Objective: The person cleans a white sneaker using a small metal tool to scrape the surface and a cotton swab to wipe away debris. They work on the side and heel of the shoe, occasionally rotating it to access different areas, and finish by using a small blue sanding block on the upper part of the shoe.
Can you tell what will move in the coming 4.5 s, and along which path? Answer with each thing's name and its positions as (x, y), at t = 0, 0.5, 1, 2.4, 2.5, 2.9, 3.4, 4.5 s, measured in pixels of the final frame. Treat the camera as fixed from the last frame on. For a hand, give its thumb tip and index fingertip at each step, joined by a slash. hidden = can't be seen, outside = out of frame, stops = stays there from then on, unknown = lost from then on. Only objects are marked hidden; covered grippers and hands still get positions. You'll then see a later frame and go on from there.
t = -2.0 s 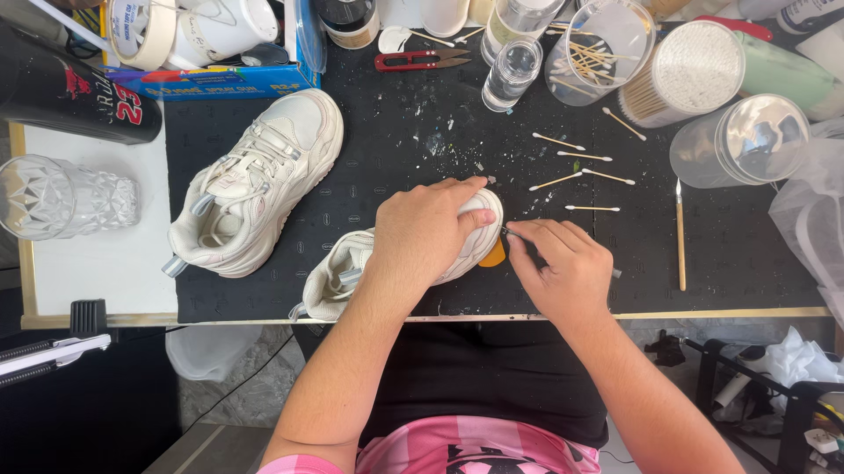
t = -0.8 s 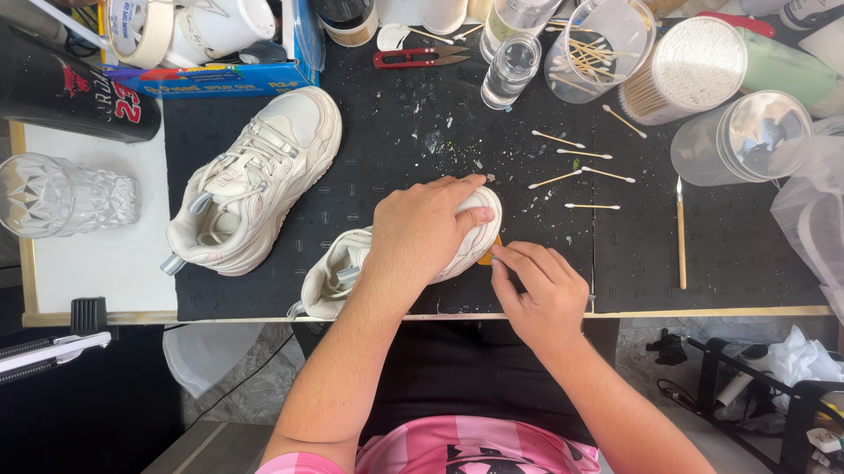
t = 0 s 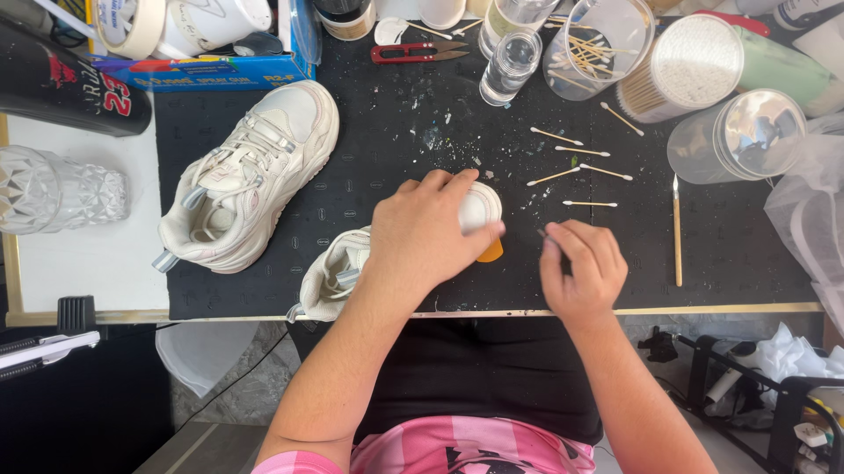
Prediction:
white sneaker with pink sole trim: (389, 257) (395, 240) (404, 253) (405, 132) (399, 136) (417, 129) (408, 129) (417, 133)
gray metal utility knife: (570, 255) (566, 246) (561, 245) (556, 239) (553, 240) (595, 246) (543, 218) (543, 218)
left hand: (499, 232)/(468, 170) (487, 271)/(495, 183) (482, 269)/(458, 180) (391, 194)/(395, 156) (425, 177)/(393, 111) (415, 125)/(382, 51) (401, 127)/(376, 72) (410, 136)/(374, 82)
right hand: (551, 232)/(552, 225) (552, 225)/(553, 212) (547, 223)/(549, 210) (542, 216)/(540, 197) (541, 217)/(539, 199) (556, 231)/(553, 218) (600, 154)/(594, 140) (553, 33)/(549, 18)

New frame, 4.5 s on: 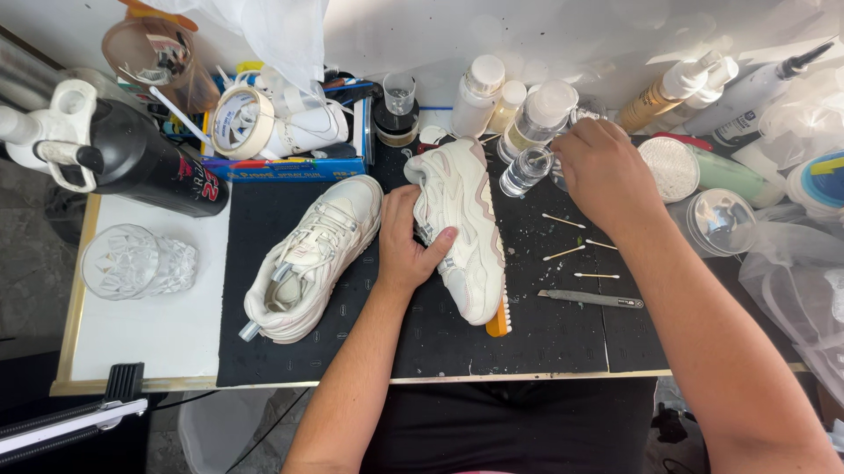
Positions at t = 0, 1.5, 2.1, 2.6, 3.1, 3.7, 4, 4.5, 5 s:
wooden cotton swab: hidden (523, 250) (571, 178) (558, 163) (526, 285) (521, 292) (536, 250) (561, 178) (513, 324)
right hand: (561, 157)/(557, 147) (525, 254)/(525, 248) (576, 184)/(578, 184) (566, 163)/(561, 159) (535, 289)/(535, 278) (528, 297)/(528, 289) (586, 187)/(588, 190) (571, 187)/(577, 189) (525, 323)/(529, 318)

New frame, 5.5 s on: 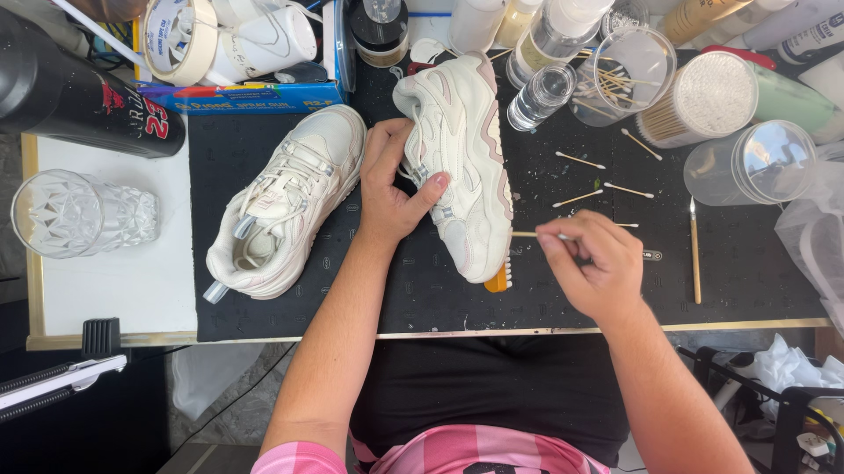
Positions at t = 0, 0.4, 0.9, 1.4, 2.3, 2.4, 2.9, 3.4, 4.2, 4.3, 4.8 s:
white sneaker with pink sole trim: (462, 166) (463, 167) (462, 168) (437, 196) (454, 195) (459, 196) (450, 199) stops
gray metal utility knife: (607, 250) (607, 250) (607, 250) (596, 277) (550, 274) (542, 278) (522, 264) (518, 261) (524, 254) (525, 253) (531, 231)
wooden cotton swab: (538, 234) (535, 219) (563, 167) stops
left hand: (450, 178)/(427, 127) (451, 179)/(428, 129) (452, 177)/(429, 140) (418, 194)/(395, 168) (443, 196)/(417, 128) (446, 206)/(419, 128) (451, 221)/(454, 212) (450, 215)/(456, 208) (450, 216)/(458, 209) (450, 215)/(458, 208) (445, 211)/(455, 202)
right hand: (544, 234)/(544, 228) (540, 215)/(543, 213) (586, 221)/(592, 199) (558, 268)/(585, 246) (520, 255)/(519, 235) (517, 260)/(515, 244) (499, 247)/(508, 235) (496, 245)/(511, 239) (498, 244)/(509, 239) (497, 246)/(508, 243) (533, 245)/(527, 209)

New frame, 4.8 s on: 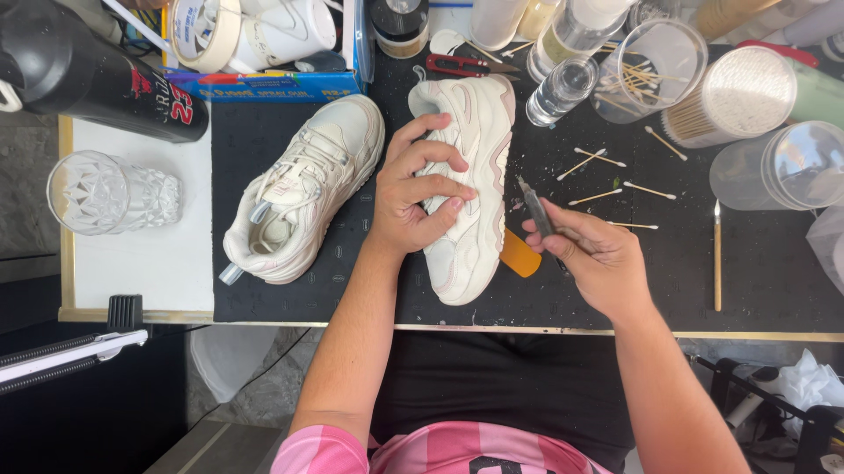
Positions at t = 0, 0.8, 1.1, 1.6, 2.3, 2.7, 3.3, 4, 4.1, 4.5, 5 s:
gray metal utility knife: (541, 219) (553, 215) (553, 216) (556, 209) (558, 232) (552, 240) (545, 233) (546, 245) stops
right hand: (547, 241)/(542, 205) (563, 222)/(556, 201) (562, 222)/(555, 203) (554, 223)/(548, 200) (551, 234)/(545, 221) (531, 239)/(535, 227) (514, 228)/(531, 223) (513, 240)/(533, 237) stops

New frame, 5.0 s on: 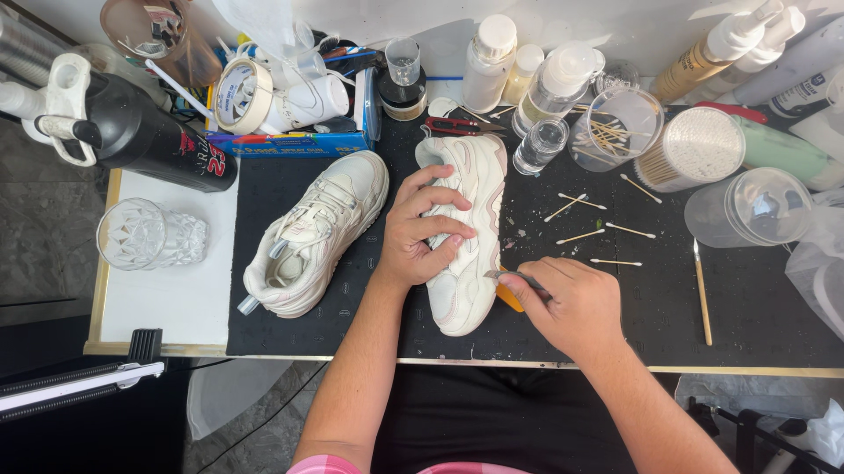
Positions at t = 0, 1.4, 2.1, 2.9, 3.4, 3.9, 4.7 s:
gray metal utility knife: (529, 283) (530, 290) (530, 286) (579, 262) (587, 282) (530, 266) (527, 268)
left hand: (458, 241)/(470, 233) (456, 241)/(468, 233) (457, 240)/(467, 232) (470, 235)/(474, 233) (468, 230)/(479, 226) (468, 229)/(476, 217) (467, 228)/(466, 229)
right hand: (501, 278)/(520, 276) (505, 281)/(522, 280) (503, 284)/(520, 279) (576, 271)/(575, 248) (585, 290)/(578, 271) (510, 266)/(511, 250) (504, 271)/(512, 259)

